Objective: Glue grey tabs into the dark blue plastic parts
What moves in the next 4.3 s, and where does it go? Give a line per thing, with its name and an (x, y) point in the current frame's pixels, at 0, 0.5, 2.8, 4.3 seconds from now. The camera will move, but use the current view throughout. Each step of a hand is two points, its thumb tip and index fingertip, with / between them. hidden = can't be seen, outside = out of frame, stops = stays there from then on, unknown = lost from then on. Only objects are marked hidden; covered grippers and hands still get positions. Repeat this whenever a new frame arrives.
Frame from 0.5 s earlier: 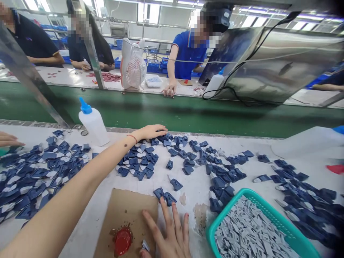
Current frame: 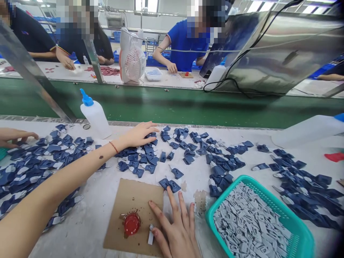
dark blue plastic part: hidden hidden (112, 177) (106, 219)
left hand: (156, 140)/(160, 135) (168, 190)/(170, 186) (109, 176)/(113, 174) (107, 221)/(108, 212)
right hand: (157, 223)/(150, 200) (245, 239)/(235, 227) unknown

